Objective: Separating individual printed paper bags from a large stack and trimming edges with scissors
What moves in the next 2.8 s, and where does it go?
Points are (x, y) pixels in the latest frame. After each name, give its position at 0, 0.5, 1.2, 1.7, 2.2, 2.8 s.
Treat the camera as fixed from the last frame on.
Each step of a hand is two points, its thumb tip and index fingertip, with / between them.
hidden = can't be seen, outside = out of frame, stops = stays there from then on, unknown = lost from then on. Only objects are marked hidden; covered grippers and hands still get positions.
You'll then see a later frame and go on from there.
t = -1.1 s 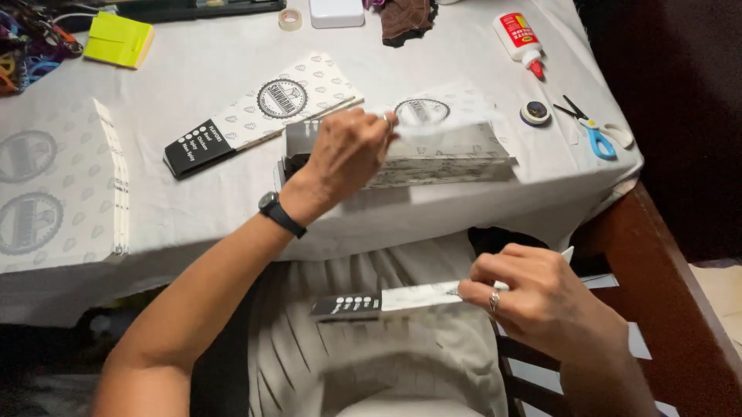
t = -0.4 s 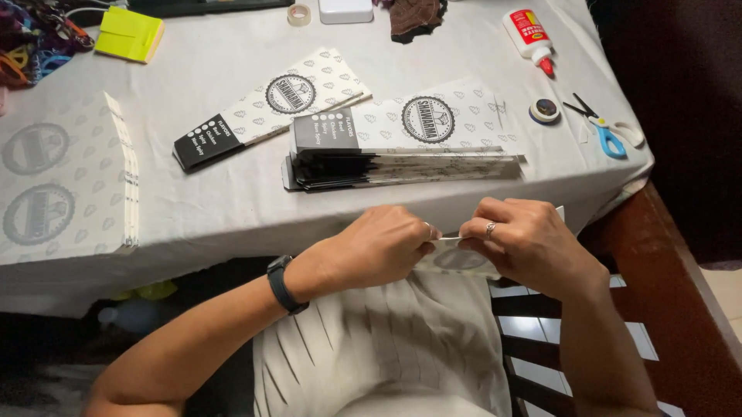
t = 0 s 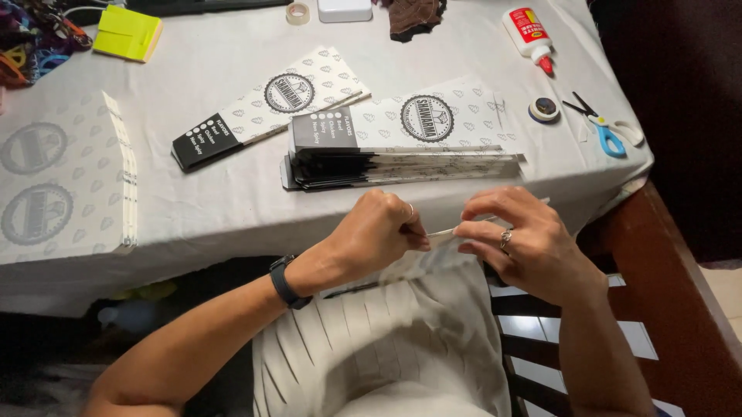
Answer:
bunch of printed paper bags: (441, 249) (438, 259) (440, 307) (445, 308) (454, 372) (446, 334)
single printed paper bag with black end: hidden hidden (440, 288) (453, 278) (428, 107) (414, 126)
left hand: (427, 245)/(419, 240) (433, 253)/(424, 244) (444, 215)/(437, 218) (432, 278)/(422, 287) (371, 40)/(364, 67) (388, 128)/(415, 106)
right hand: (460, 240)/(452, 230) (445, 245)/(449, 223) (489, 314)/(473, 319) (478, 295)/(472, 303) (477, 361)/(492, 376) (463, 327)/(475, 338)

